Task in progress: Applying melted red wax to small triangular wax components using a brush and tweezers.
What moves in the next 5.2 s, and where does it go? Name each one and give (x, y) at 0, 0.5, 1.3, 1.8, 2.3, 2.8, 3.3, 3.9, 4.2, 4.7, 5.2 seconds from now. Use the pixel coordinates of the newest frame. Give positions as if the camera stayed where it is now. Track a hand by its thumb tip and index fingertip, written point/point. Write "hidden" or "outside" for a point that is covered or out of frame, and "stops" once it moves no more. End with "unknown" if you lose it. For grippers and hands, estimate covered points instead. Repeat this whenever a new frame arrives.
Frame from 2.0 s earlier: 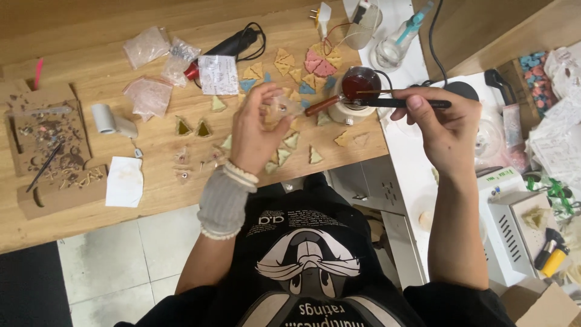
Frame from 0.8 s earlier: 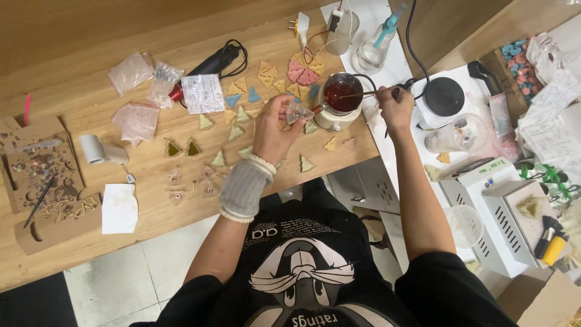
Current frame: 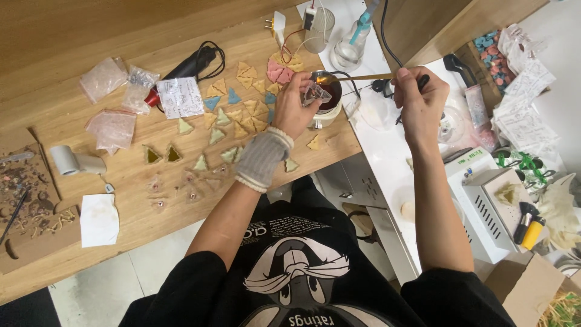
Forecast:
clear tree-shaped mold with wick: (316, 94) (312, 92) (241, 117) (136, 180) (157, 173) hidden hidden hidden (153, 185) stops
clear empty tree-shaped mold: hidden hidden hidden hidden hidden hidden hidden outside (258, 83) (270, 142) (264, 146)
black tweezers: (411, 100) (412, 102) (370, 118) (385, 118) (392, 108) (377, 93) (386, 68) (413, 39) (419, 80) (398, 109) (383, 105)
long brass spoon: (358, 77) (357, 77) (347, 92) (353, 99) stops
left hand: (319, 102)/(309, 75) (318, 101)/(307, 72) (255, 125)/(239, 103) (141, 182)/(125, 177) (161, 171)/(141, 161) outside outside outside (270, 104)/(247, 68) (281, 157)/(261, 130) (274, 163)/(256, 135)
right hand: (404, 69)/(396, 84) (404, 70)/(398, 82) (361, 91)/(353, 100) (376, 91)/(379, 90) (389, 77)/(387, 79) (373, 60)/(366, 60) (372, 36)/(361, 37) outside (410, 46)/(400, 50) (384, 98)/(396, 102) (372, 101)/(375, 106)

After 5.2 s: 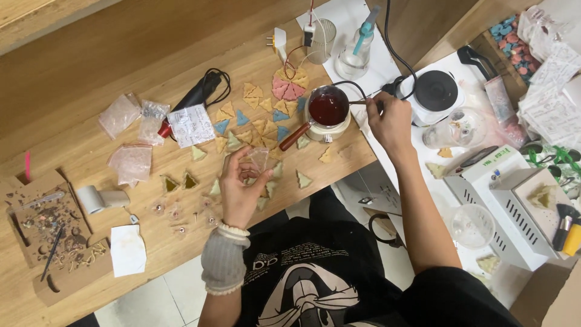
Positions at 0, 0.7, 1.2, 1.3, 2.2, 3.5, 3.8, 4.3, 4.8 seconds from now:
long brass spoon: (352, 103) (352, 103) (333, 107) (331, 108) (334, 111) (334, 107) stops
right hand: (369, 99)/(373, 104) (401, 86)/(396, 97) (332, 102)/(330, 96) (327, 106)/(325, 100) (325, 112)/(323, 107) (329, 91)/(330, 97) (329, 94)/(331, 100) (326, 99)/(325, 98) (327, 99)/(326, 100)

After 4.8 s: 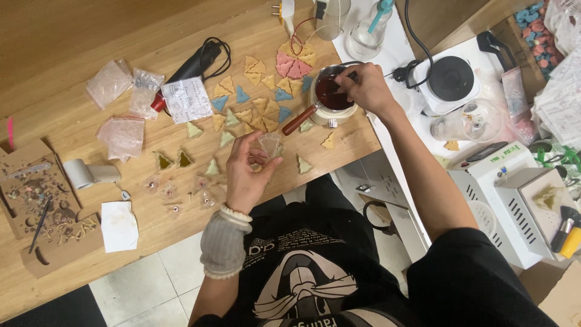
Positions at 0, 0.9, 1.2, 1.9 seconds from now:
right hand: (339, 80)/(339, 81) (347, 89)/(345, 86) (344, 93)/(342, 89) (342, 99)/(340, 94)

